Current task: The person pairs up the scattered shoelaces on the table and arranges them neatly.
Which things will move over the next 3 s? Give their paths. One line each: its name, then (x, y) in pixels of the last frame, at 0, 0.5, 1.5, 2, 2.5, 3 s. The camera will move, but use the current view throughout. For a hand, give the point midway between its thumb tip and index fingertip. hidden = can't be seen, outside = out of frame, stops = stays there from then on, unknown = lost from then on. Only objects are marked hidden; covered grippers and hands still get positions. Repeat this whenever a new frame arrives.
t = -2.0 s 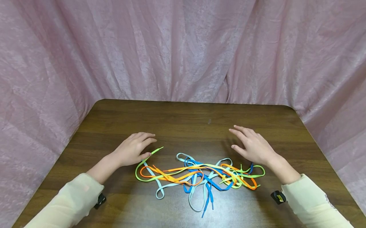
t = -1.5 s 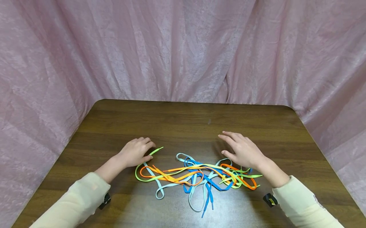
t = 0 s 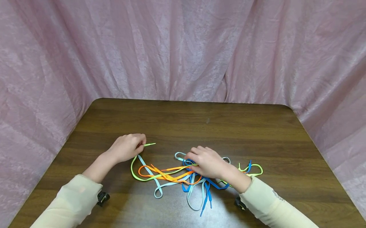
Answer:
neon green shoelace: (186, 168) (182, 170) (189, 155) (195, 144) (197, 141) (195, 140)
left hand: (141, 146) (135, 141) (129, 139) (129, 138) (129, 138) (122, 137)
right hand: (186, 163) (184, 167) (198, 150) (213, 145) (221, 143) (227, 141)

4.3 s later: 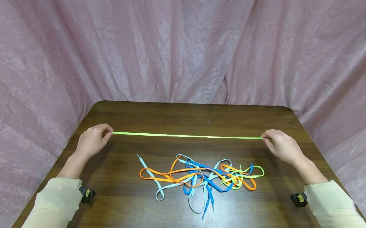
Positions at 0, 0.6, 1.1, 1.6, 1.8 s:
neon green shoelace: (189, 136) (195, 137) (197, 135) (199, 132) (200, 130)
left hand: (112, 133) (115, 134) (119, 133) (125, 129) (126, 127)
right hand: (260, 140) (269, 138) (271, 136) (270, 134) (270, 132)

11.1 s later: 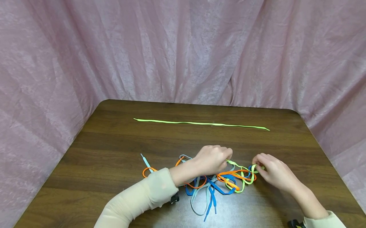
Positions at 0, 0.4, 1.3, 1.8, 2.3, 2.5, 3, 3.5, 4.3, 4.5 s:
neon green shoelace: (252, 168) (248, 166) (240, 162) (234, 154) (227, 151) (222, 150) (214, 147) (207, 145) (203, 144) (202, 144)
left hand: (223, 158) (211, 147) (183, 142) (172, 141) (160, 141) (154, 140) (140, 138) (126, 136) (120, 137) (119, 138)
right hand: (253, 165) (254, 170) (253, 169) (258, 159) (266, 158) (270, 156) (275, 154) (278, 152) stops

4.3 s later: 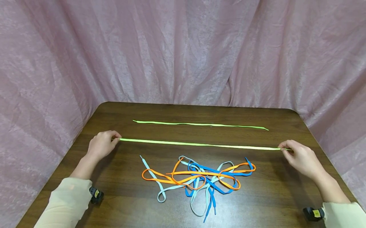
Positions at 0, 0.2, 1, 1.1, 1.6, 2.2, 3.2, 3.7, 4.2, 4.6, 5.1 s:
neon green shoelace: (201, 144) (201, 145) (201, 141) (201, 139) (201, 132) (200, 127) stops
left hand: (118, 139) (118, 140) (122, 137) (123, 135) (126, 129) (126, 123) (129, 121) (131, 122) (132, 123) (132, 123) (135, 126)
right hand: (279, 149) (279, 150) (275, 144) (275, 142) (273, 135) (270, 130) (267, 128) (266, 129) (264, 129) (264, 130) (261, 135)

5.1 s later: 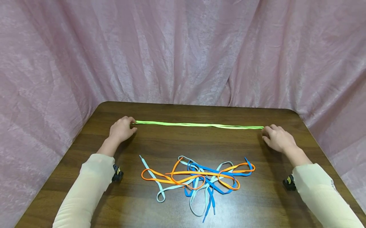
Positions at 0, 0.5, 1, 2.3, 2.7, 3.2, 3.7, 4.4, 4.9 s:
bright blue shoelace: (200, 167) (200, 167) (200, 167) (201, 167) (202, 167) (212, 168) (231, 169) (234, 167) (233, 165)
left hand: (135, 126) (145, 130) (152, 136) (173, 145) (191, 152) (213, 157) (228, 163) (229, 167) (226, 166)
right hand: (261, 135) (255, 141) (247, 153) (247, 158) (248, 151) (249, 146) (246, 144) (249, 146) (254, 151)

